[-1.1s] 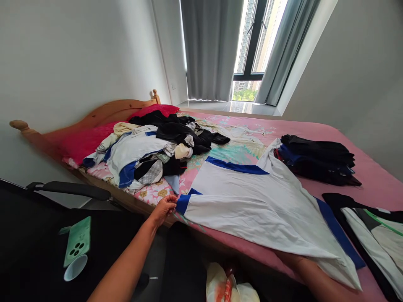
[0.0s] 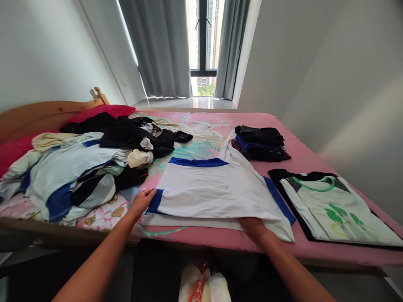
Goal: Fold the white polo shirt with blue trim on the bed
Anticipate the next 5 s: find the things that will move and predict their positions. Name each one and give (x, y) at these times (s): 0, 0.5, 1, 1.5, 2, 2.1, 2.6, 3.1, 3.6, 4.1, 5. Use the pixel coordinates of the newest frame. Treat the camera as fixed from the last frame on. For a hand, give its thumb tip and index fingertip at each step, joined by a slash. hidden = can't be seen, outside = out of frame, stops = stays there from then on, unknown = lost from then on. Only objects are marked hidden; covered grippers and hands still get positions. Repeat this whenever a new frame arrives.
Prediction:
left hand: (159, 191)/(159, 194) (162, 198)/(163, 196) (162, 203)/(161, 195) (157, 207)/(160, 192) (162, 211)/(168, 207) (163, 210)/(167, 207) (159, 209)/(163, 208) (161, 215)/(165, 212) (218, 196)/(226, 193) (225, 185)/(231, 186) (216, 212)/(220, 199)

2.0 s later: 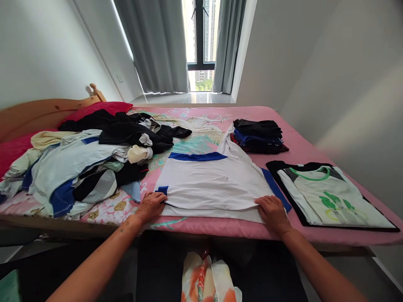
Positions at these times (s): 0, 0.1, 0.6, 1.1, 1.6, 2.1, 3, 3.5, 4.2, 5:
white polo shirt with blue trim: (213, 184) (214, 184) (212, 184) (213, 184) (211, 178) (213, 186) (212, 179) (213, 183) (212, 187) (205, 181)
left hand: (162, 203)/(168, 200) (163, 202)/(167, 200) (159, 201)/(163, 201) (161, 207)/(166, 204) (216, 188)/(224, 184) (223, 177)/(229, 178) (215, 202)/(218, 190) (209, 209)/(210, 194) (178, 206)/(178, 195) (174, 155)/(178, 152)
right hand: (261, 204)/(255, 202) (262, 203)/(256, 201) (268, 206)/(263, 204) (271, 213)/(263, 208) (236, 181)/(237, 182) (244, 188)/(242, 189) (239, 208)/(240, 194) (240, 206)/(240, 192) (220, 201)/(220, 192) (216, 164)/(214, 157)

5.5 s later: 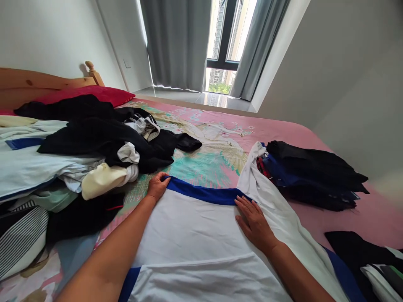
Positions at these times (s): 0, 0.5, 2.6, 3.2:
white polo shirt with blue trim: (214, 247) (212, 244) outside outside
left hand: (170, 178)/(169, 177) (168, 177)/(168, 176) (116, 296)/(122, 285) (153, 259)/(159, 244)
right hand: (237, 217)/(233, 201) (223, 196)/(222, 184) unknown

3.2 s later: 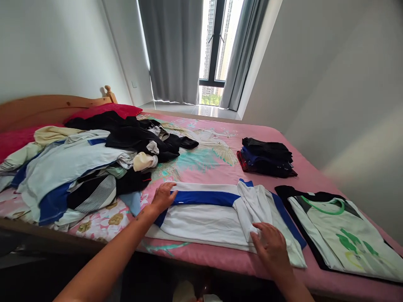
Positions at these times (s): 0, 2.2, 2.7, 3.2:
white polo shirt with blue trim: (224, 216) (213, 206) (220, 216) (217, 218)
right hand: (254, 233)/(253, 225) (238, 187)/(234, 183) (229, 192)/(228, 189) (222, 200)/(224, 192)

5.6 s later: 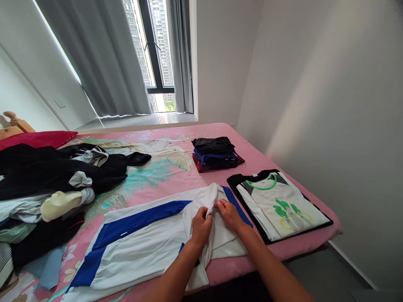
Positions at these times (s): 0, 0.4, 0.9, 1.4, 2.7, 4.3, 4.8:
white polo shirt with blue trim: (167, 237) (167, 234) (168, 229) (169, 223) (172, 219) (167, 227) (168, 233)
left hand: (210, 215)/(211, 213) (204, 216)/(203, 215) (212, 198)/(211, 206) (209, 191)/(212, 188) (219, 187)/(219, 187) (210, 209)/(205, 195) (214, 212)/(206, 195)
right hand: (217, 203)/(214, 207) (205, 201)/(202, 195) (212, 198)/(210, 188) (211, 196)/(208, 190) (210, 198)/(206, 194) (215, 187)/(213, 184) (217, 182)/(216, 185)

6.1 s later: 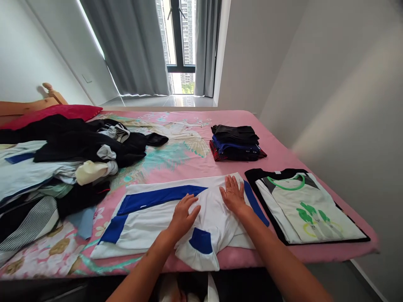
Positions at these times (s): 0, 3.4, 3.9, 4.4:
left hand: (199, 206)/(200, 199) outside (200, 220)/(199, 217) (200, 221)/(205, 217)

